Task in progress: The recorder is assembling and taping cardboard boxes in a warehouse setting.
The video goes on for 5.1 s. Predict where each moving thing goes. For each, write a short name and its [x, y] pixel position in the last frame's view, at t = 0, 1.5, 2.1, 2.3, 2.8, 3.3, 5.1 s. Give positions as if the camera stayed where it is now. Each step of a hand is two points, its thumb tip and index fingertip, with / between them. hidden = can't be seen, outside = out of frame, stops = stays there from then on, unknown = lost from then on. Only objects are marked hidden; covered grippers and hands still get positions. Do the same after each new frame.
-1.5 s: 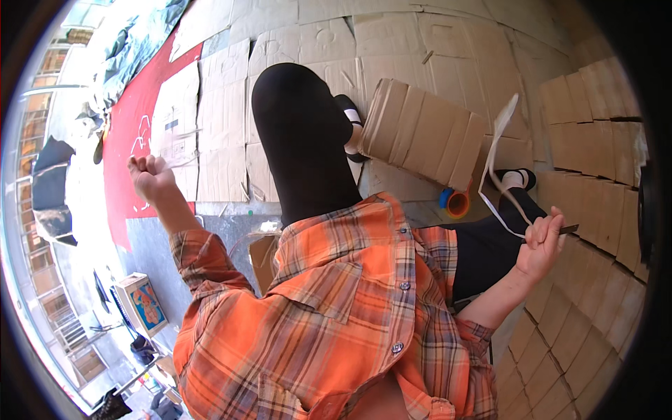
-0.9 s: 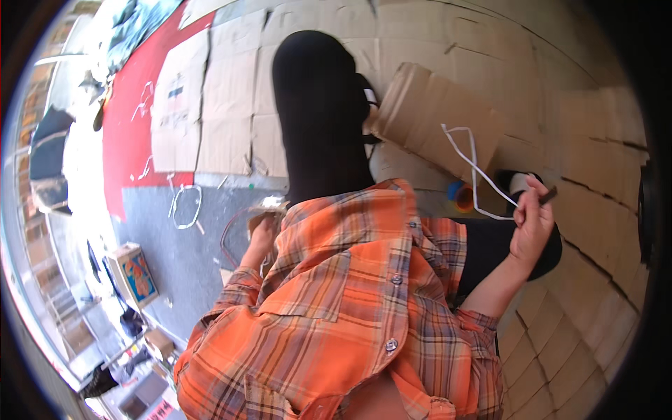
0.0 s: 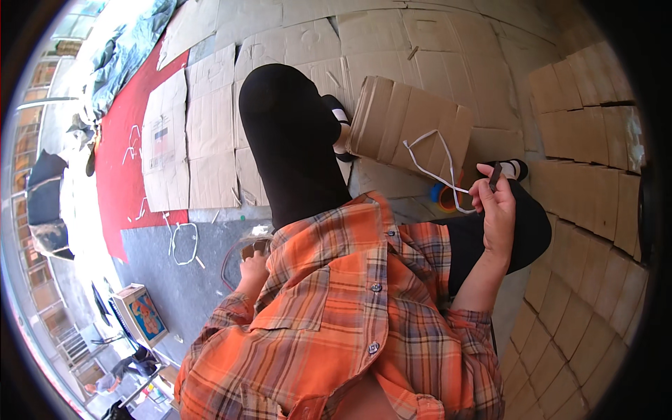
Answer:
white plastic strap: [436, 163] [330, 146] hidden hidden hidden hidden hidden
small dark-bladed cutter: [495, 177] [290, 104] [274, 166] hidden hidden hidden hidden
left hand: [265, 265]/[265, 255] [266, 113]/[281, 111] [269, 172]/[275, 175] [273, 184]/[274, 179] [212, 86]/[212, 72] [367, 122]/[353, 100] [338, 103]/[333, 95]
right hand: [483, 182]/[479, 168] [438, 157]/[427, 138] [450, 174]/[446, 162] [459, 174]/[456, 162] [480, 148]/[483, 143] [449, 157]/[457, 152] [436, 128]/[447, 129]

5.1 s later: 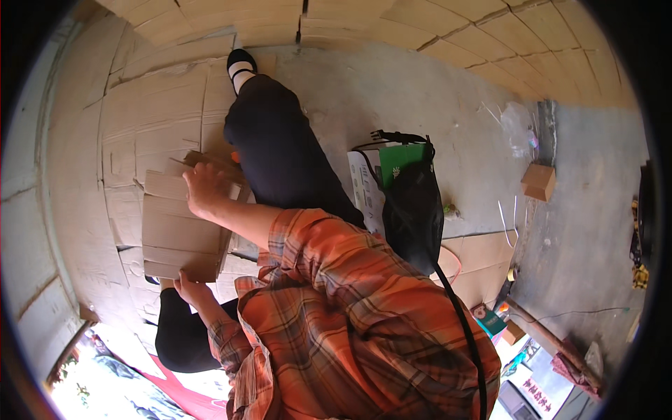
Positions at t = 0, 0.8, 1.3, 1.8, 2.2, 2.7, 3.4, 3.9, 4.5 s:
stack of flattened cardboard boxes: [191, 223] [173, 225] [172, 307] stops
small brown cardboard box: hidden hidden [190, 214] [175, 218] [167, 216] [187, 219] [177, 229] [158, 255] [165, 254]
left hand: [182, 269]/[178, 268] [185, 272]/[177, 271] [184, 261]/[178, 256] [183, 271]/[173, 265] [198, 265]/[190, 261] [209, 264]/[191, 245] [197, 255]/[179, 241] [147, 268]/[118, 257] [134, 246]/[130, 237]
right hand: [192, 193]/[193, 177] [198, 184]/[196, 170] [211, 162]/[211, 157] [197, 164]/[196, 152] [160, 213]/[161, 156] [184, 236]/[171, 190] [190, 230]/[151, 202] [199, 237]/[158, 228] [201, 238]/[162, 228]

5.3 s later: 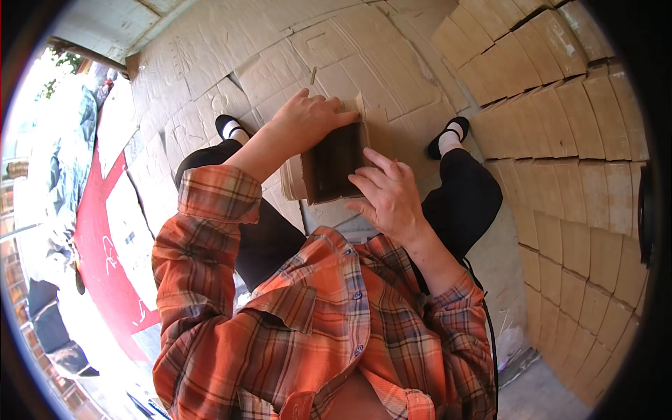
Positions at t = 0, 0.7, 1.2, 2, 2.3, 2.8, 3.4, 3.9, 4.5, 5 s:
small brown cardboard box: [334, 152] [340, 149] [334, 145] [333, 143] [331, 145] [332, 145] [349, 146] [351, 147] [346, 145] [343, 154]
blue and orange tape dispenser: [407, 186] [407, 186] [407, 186] [407, 186] [407, 186] [407, 186] [407, 186] [407, 180] [392, 51] [208, 52]
left hand: [328, 121]/[354, 113] [335, 137]/[352, 115] [327, 168]/[335, 116] [324, 135]/[323, 104] [329, 159]/[304, 121] [353, 179]/[337, 133] [353, 179]/[345, 133] [352, 184]/[343, 138] [355, 180]/[350, 143] [326, 137]/[338, 132]
right hand: [356, 200]/[357, 182] [356, 171]/[356, 169] [359, 156]/[358, 135] [345, 136]/[355, 106] [344, 135]/[360, 108] [345, 137]/[359, 112] [405, 167]/[408, 166] [386, 178]/[394, 174] [432, 92]/[426, 103] [364, 90]/[367, 102]

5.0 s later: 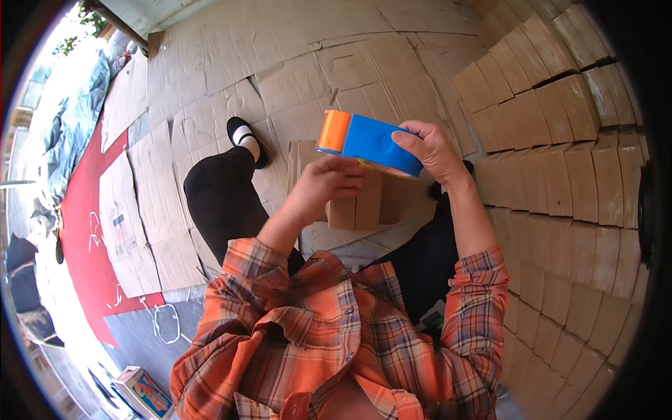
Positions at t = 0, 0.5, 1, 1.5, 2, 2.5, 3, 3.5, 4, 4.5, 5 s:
small brown cardboard box: [359, 194] [359, 194] [359, 194] [359, 194] [359, 194] [359, 194] [359, 194] [359, 194] [361, 182] [362, 181] [357, 183]
blue and orange tape dispenser: [373, 145] [374, 134] [336, 127] [323, 127] [317, 130] [334, 135] [327, 128] [347, 129] [315, 122] [315, 134] [347, 135]
left hand: [345, 168]/[356, 164] [324, 142]/[349, 152] [330, 149]/[343, 163] [334, 152]/[336, 153] [339, 154]/[342, 148] [339, 161]/[338, 161] [328, 155]/[336, 159] [331, 154]/[333, 162] [335, 172]/[339, 147] [334, 183]/[342, 162] [357, 197]/[320, 153]
right hand: [395, 134]/[392, 144] [398, 137]/[401, 145] [400, 140]/[399, 146] [400, 138]/[401, 146] [404, 138]/[404, 147] [401, 141]/[404, 149] [399, 137]/[405, 146] [391, 133]/[402, 143] [393, 130]/[403, 140] [397, 129]/[407, 140] [375, 123]/[390, 133]

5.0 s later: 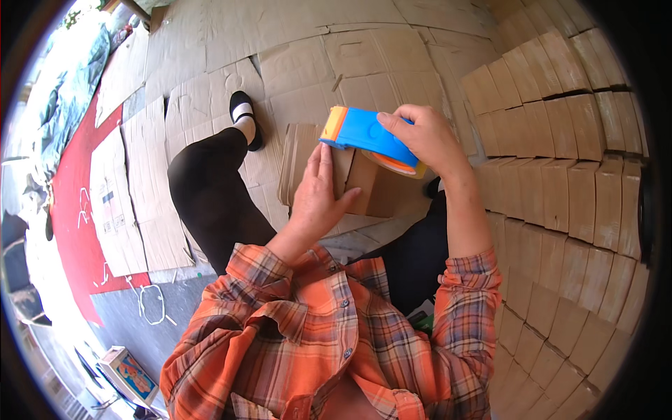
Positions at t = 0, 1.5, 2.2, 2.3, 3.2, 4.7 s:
small brown cardboard box: [357, 176] [361, 169] [369, 166] [370, 164] [366, 147] [373, 149]
blue and orange tape dispenser: [372, 138] [372, 136] [381, 140] [381, 139] [430, 171] [404, 156]
left hand: [355, 191]/[321, 141] [356, 181]/[356, 150] [354, 180]/[358, 148] [354, 179]/[357, 145] [351, 173]/[353, 146] [353, 170]/[356, 146]
right hand: [383, 116]/[396, 128] [377, 123]/[374, 104] [397, 137]/[391, 117] [398, 136]/[391, 117] [448, 177]/[444, 154] [399, 134]/[396, 127]

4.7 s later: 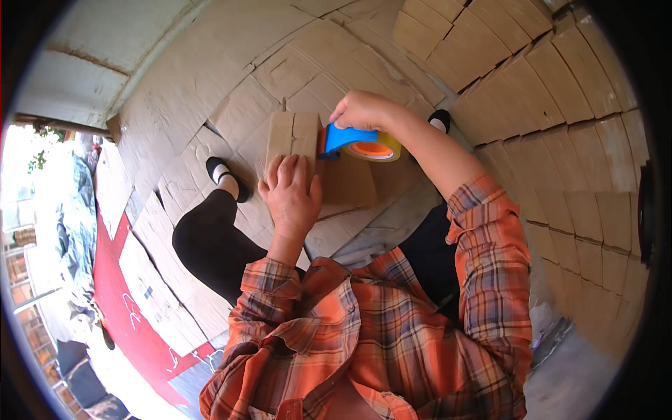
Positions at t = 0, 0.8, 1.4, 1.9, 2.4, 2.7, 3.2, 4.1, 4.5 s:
small brown cardboard box: [304, 157] [300, 151] [300, 151] [300, 155] [299, 164] [299, 164] [299, 164] [304, 172] [299, 176]
blue and orange tape dispenser: [357, 142] [347, 201] [347, 210] [364, 189] [367, 182] [356, 193] [354, 203] stops
left hand: [314, 181]/[304, 159] [318, 182]/[307, 160] [312, 179]/[302, 158] [315, 181]/[303, 160] [296, 175]/[316, 168] [302, 181]/[316, 181] [256, 176]/[257, 181] [281, 180]/[283, 177] [274, 193]/[290, 187]
right hand: [340, 126]/[337, 120] [330, 185]/[331, 141] [329, 202]/[324, 151] [356, 180]/[350, 153] [387, 180]/[378, 140] [373, 193]/[363, 154] [368, 206]/[360, 169] [356, 199]/[355, 173] [359, 198]/[358, 172]

